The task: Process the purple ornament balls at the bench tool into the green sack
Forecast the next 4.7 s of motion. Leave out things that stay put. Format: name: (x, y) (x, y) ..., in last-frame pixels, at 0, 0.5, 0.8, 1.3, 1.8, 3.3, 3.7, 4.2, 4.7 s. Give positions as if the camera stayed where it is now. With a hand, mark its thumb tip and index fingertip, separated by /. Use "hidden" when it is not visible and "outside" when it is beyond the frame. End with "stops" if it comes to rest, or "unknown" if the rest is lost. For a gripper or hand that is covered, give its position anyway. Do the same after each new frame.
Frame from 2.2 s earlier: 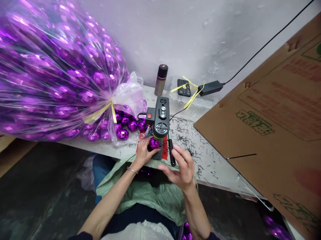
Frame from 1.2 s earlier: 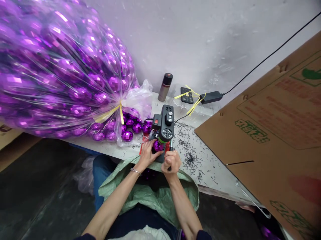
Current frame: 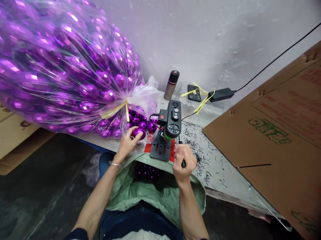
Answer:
purple faceted ornament ball: (139, 133) (157, 144) (162, 144) (163, 144) (163, 144) hidden hidden hidden hidden
purple faceted ornament ball: (143, 125) (143, 125) (143, 125) (143, 125) (143, 125) (160, 142) (163, 143) stops
black-handled drill press lever: (183, 159) (184, 159) (184, 160) (178, 163) (177, 162) (187, 156) (185, 159) (178, 164) (174, 164)
left hand: (141, 134)/(140, 128) (160, 148)/(156, 138) (163, 149)/(161, 139) (165, 150)/(162, 139) (166, 150)/(163, 139) (163, 148)/(158, 138) (166, 149)/(162, 139) stops
right hand: (180, 150)/(174, 158) (180, 148)/(175, 156) (180, 149)/(174, 156) (175, 157)/(170, 161) (177, 156)/(172, 162) (182, 145)/(175, 151) (180, 147)/(176, 155) (176, 158)/(170, 161) (175, 158)/(168, 162)

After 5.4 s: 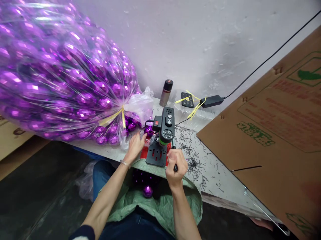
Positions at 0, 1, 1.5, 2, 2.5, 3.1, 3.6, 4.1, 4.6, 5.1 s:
purple faceted ornament ball: (149, 131) (155, 148) (159, 150) (158, 150) (159, 150) (157, 162) hidden hidden hidden hidden
purple faceted ornament ball: hidden hidden hidden hidden hidden hidden hidden (139, 140) (156, 148) (159, 148)
left hand: (146, 135)/(142, 132) (158, 152)/(153, 142) (160, 154)/(157, 144) (161, 155)/(157, 145) (160, 154)/(157, 145) (156, 167)/(152, 153) (137, 126)/(131, 124) (136, 138)/(136, 134) (158, 153)/(154, 143) (162, 155)/(157, 144)
right hand: (173, 155)/(167, 164) (173, 153)/(168, 161) (172, 155)/(167, 161) (170, 161)/(165, 165) (170, 163)/(164, 166) (175, 151)/(168, 160) (172, 156)/(167, 165) (173, 153)/(168, 162) (174, 152)/(169, 159) (172, 157)/(167, 164)

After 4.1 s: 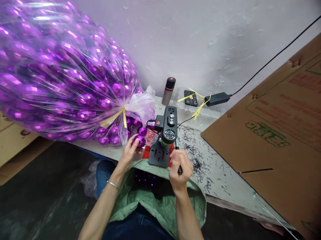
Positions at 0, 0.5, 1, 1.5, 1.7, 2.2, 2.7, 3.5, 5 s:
purple faceted ornament ball: (140, 141) (158, 148) (161, 149) (161, 150) (161, 149) (160, 154) (148, 200) hidden hidden
purple faceted ornament ball: (142, 131) (142, 131) (142, 131) (142, 131) (142, 131) (142, 131) (141, 132) (158, 149) (161, 150)
black-handled drill press lever: (179, 165) (181, 164) (178, 168) (173, 169) (174, 169) (181, 164) (176, 167) (184, 161) (173, 170)
left hand: (138, 138)/(138, 134) (160, 154)/(156, 143) (164, 155)/(160, 144) (164, 155)/(160, 144) (164, 155)/(160, 144) (162, 159)/(159, 148) (145, 134)/(142, 127) (160, 153)/(155, 144) (162, 156)/(159, 146)
right hand: (176, 155)/(170, 164) (176, 154)/(171, 161) (174, 159)/(169, 166) (173, 164)/(166, 167) (172, 164)/(166, 167) (177, 155)/(170, 162) (173, 158)/(168, 167) (178, 149)/(173, 160) (173, 165)/(166, 168)

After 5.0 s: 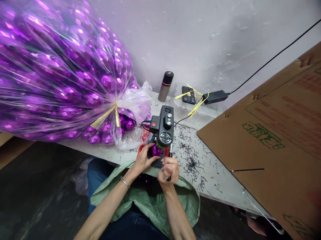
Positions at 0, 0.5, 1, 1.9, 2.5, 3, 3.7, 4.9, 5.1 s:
purple faceted ornament ball: (156, 150) (152, 158) hidden hidden hidden hidden hidden hidden hidden
purple faceted ornament ball: hidden hidden hidden (147, 145) (157, 150) (157, 151) (156, 152) hidden hidden
purple faceted ornament ball: hidden hidden hidden (130, 128) (130, 128) (130, 128) (130, 128) (156, 151) (156, 150)
black-handled drill press lever: (169, 173) (180, 168) (175, 172) (177, 172) (175, 172) (171, 173) (176, 172) (181, 169) (180, 169)
left hand: (157, 156)/(154, 145) (154, 167)/(150, 153) (132, 123)/(128, 120) (148, 145)/(146, 139) (159, 155)/(155, 144) (159, 155)/(154, 145) (158, 160)/(154, 148) (158, 157)/(154, 144) (159, 156)/(155, 143)
right hand: (170, 169)/(162, 171) (176, 157)/(169, 167) (171, 161)/(166, 172) (172, 159)/(167, 168) (171, 162)/(165, 169) (169, 167)/(163, 171) (173, 162)/(166, 170) (176, 155)/(169, 165) (175, 157)/(168, 166)

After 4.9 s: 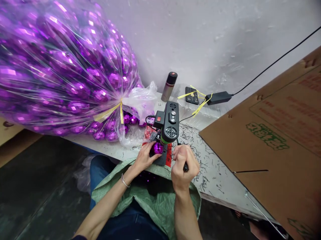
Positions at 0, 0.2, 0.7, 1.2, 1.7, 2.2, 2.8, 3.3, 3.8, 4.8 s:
purple faceted ornament ball: (158, 148) (159, 147) (160, 148) (159, 148) (155, 165) hidden hidden hidden hidden hidden
black-handled drill press lever: (184, 163) (183, 164) (173, 169) (168, 168) (182, 164) (177, 166) (184, 161) (183, 163) (172, 168) (177, 166)
left hand: (160, 154)/(157, 142) (161, 154)/(157, 141) (162, 154)/(157, 142) (161, 153)/(158, 142) (156, 170)/(150, 152) (146, 127)/(146, 121) (157, 154)/(154, 142) (159, 151)/(157, 140) (158, 152)/(157, 140) (157, 149)/(155, 139)
right hand: (179, 150)/(172, 160) (178, 152)/(171, 161) (172, 163)/(165, 166) (169, 164)/(164, 167) (179, 150)/(171, 161) (176, 156)/(169, 165) (181, 147)/(174, 159) (179, 152)/(172, 161) (172, 161)/(165, 166) (176, 156)/(168, 165)

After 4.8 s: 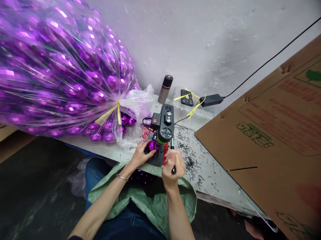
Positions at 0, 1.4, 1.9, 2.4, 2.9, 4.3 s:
black-handled drill press lever: (173, 165) (173, 166) (171, 167) (169, 168) (165, 168) (179, 159)
left hand: (154, 150)/(152, 140) (155, 154)/(154, 143) (156, 154)/(155, 143) (156, 154)/(155, 143) (156, 153)/(155, 143) (147, 141)/(144, 135)
right hand: (172, 155)/(165, 163) (172, 156)/(164, 163) (170, 159)/(163, 164) (168, 161)/(161, 165) (167, 163)/(160, 167) (175, 145)/(171, 158)

